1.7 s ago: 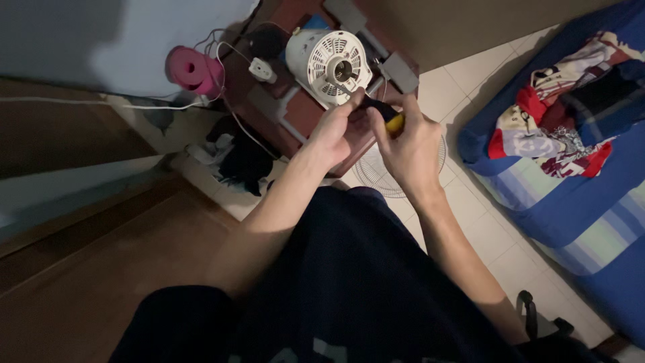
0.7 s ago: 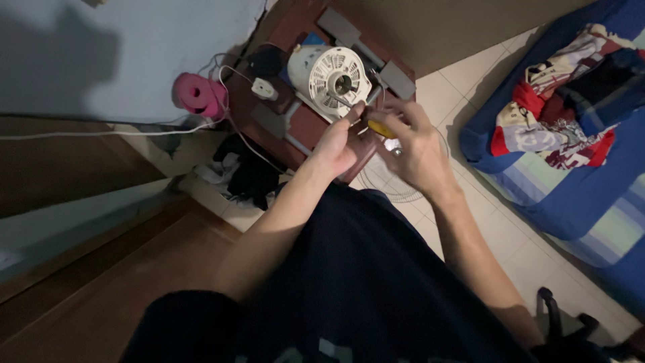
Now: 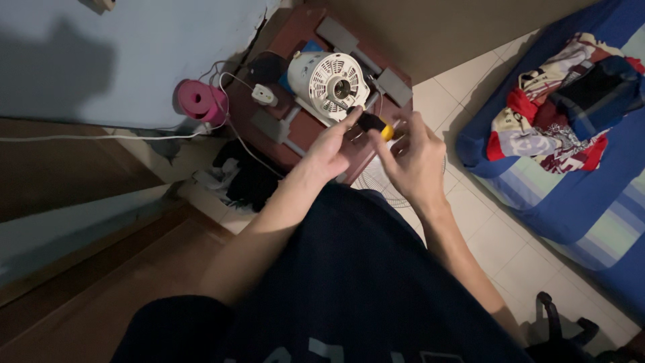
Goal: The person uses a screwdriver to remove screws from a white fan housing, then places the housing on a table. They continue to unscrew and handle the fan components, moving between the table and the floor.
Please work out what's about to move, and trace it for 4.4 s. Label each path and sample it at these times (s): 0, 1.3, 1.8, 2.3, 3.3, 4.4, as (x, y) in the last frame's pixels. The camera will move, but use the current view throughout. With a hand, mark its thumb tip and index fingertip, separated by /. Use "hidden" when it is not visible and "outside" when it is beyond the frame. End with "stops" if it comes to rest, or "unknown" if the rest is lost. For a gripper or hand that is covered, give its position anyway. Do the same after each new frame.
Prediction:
right hand: (375, 137)/(394, 119) (391, 145)/(387, 125) (382, 138)/(396, 120) (382, 140)/(395, 123) (381, 140)/(396, 128) (380, 145)/(378, 120)

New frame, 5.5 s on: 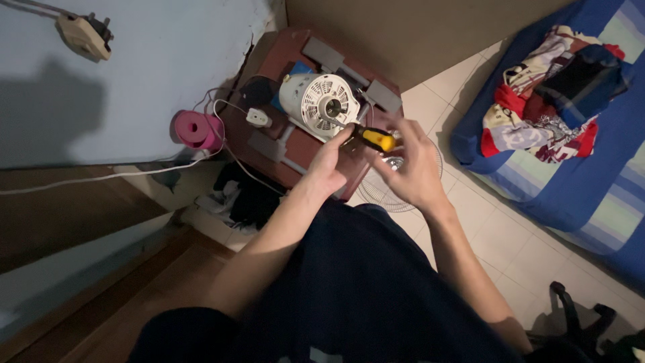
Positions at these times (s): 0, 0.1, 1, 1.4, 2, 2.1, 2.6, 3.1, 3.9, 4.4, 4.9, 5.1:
black and yellow screwdriver: (360, 133) (363, 131) (399, 136) (404, 110) (380, 109) (380, 109) (381, 105) (380, 99) (382, 94) stops
left hand: (348, 128)/(357, 131) (348, 130)/(357, 130) (363, 150)/(376, 150) (404, 101)/(411, 109) (372, 106)/(385, 109) (372, 105)/(384, 109) (374, 99)/(386, 106) (368, 97)/(377, 97) (370, 94)/(380, 96) (372, 95)/(381, 95) (368, 92)/(379, 95) (371, 85)/(381, 87)
right hand: (369, 152)/(382, 119) (373, 145)/(382, 133) (417, 162)/(429, 136) (412, 128)/(428, 108) (387, 123)/(400, 101) (387, 124)/(400, 102) (390, 114)/(403, 97) (388, 114)/(394, 85) (396, 104)/(404, 79) (404, 96)/(417, 88) (405, 91)/(412, 73) (405, 96)/(412, 72)

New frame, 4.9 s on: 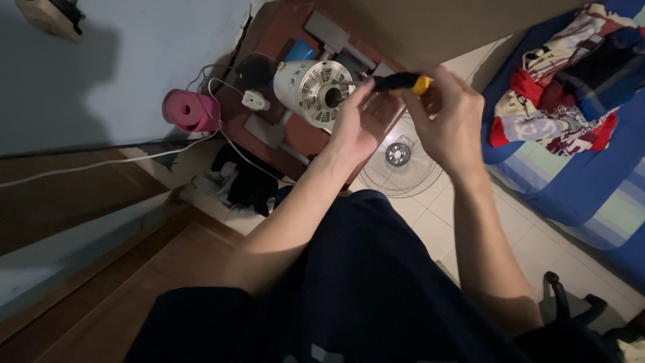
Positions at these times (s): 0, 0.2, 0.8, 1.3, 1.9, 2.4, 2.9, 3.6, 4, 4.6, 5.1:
black and yellow screwdriver: (384, 83) (384, 88) (384, 88) (381, 88) (380, 90) (381, 90) (382, 90) (381, 90) (393, 89) (465, 154) (440, 169)
left hand: (368, 85)/(381, 88) (373, 77)/(383, 80) (376, 87)/(386, 87) (373, 88)/(383, 83) (364, 87)/(376, 93) (363, 83)/(378, 90) (365, 84)/(380, 89) (371, 109)/(387, 105) (350, 142)/(359, 145) (320, 120)/(315, 84) (315, 135)/(329, 65)
right hand: (406, 93)/(416, 73) (406, 102)/(414, 75) (410, 101)/(425, 94) (407, 101)/(421, 95) (401, 104)/(409, 83) (399, 105)/(407, 81) (401, 101)/(411, 83) (398, 102)/(403, 77) (418, 101)/(429, 82) (450, 166)/(447, 166) (419, 171)/(421, 187)

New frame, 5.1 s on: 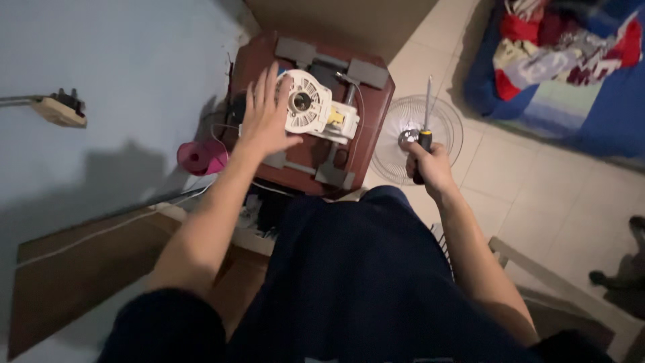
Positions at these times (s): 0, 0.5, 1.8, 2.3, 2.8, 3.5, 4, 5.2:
black and yellow screwdriver: (425, 134) (418, 162) outside outside outside outside outside outside
round white vented fan housing cover: (304, 102) (308, 103) (573, 327) outside outside outside outside outside
left hand: (299, 140)/(286, 75) (289, 135)/(302, 69) (556, 358)/(635, 324) outside outside outside outside outside
right hand: (406, 143)/(413, 158) (400, 166)/(404, 184) (511, 353)/outside outside outside outside outside outside

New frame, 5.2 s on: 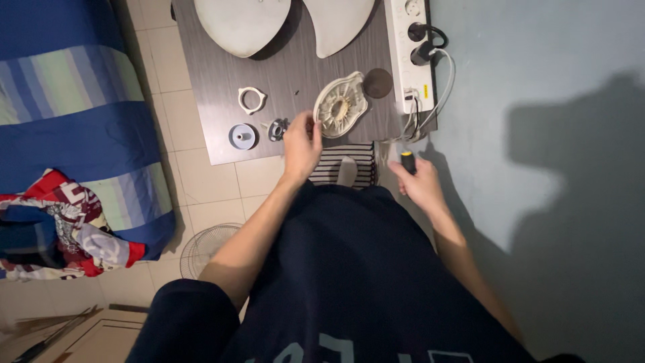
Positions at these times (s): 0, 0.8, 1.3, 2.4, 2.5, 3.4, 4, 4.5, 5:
black and yellow screwdriver: (406, 156) (365, 125) (361, 121) (371, 107) (369, 94) (371, 136) (364, 136) (359, 117) (364, 123)
round white vented fan housing cover: (340, 106) (335, 107) (334, 105) (333, 104) (333, 106) (330, 95) (331, 96) (334, 95) (330, 90)
left hand: (318, 122)/(315, 116) (313, 111)/(312, 115) (313, 109)/(312, 112) (311, 103)/(310, 104) (311, 108)/(310, 109) (308, 97)/(302, 99) stops
right hand: (391, 163)/(398, 174) (361, 133)/(367, 124) (359, 131)/(362, 133) (355, 108)/(375, 116) (348, 101)/(356, 112) (367, 144)/(371, 137) (361, 144)/(366, 138) (374, 125)/(377, 124) (364, 133)/(371, 128)

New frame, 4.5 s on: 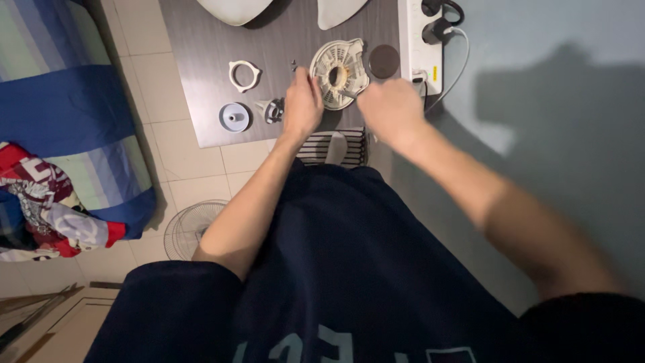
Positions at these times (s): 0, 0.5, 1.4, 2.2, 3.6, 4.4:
black and yellow screwdriver: (365, 99) (371, 107) (371, 114) (383, 123) (363, 77) (363, 77)
round white vented fan housing cover: (339, 74) (335, 67) (333, 73) (324, 46) (301, 122) (313, 108)
left hand: (316, 78)/(310, 79) (313, 75)/(308, 77) (311, 80)/(305, 78) (296, 64)/(292, 64) (264, 155)/(275, 146) (308, 151)/(314, 135)
right hand: (381, 109)/(384, 108) (371, 118)/(377, 112) (369, 127)/(376, 117) (383, 131)/(377, 133) (346, 128)/(341, 121) (344, 128)/(345, 112)

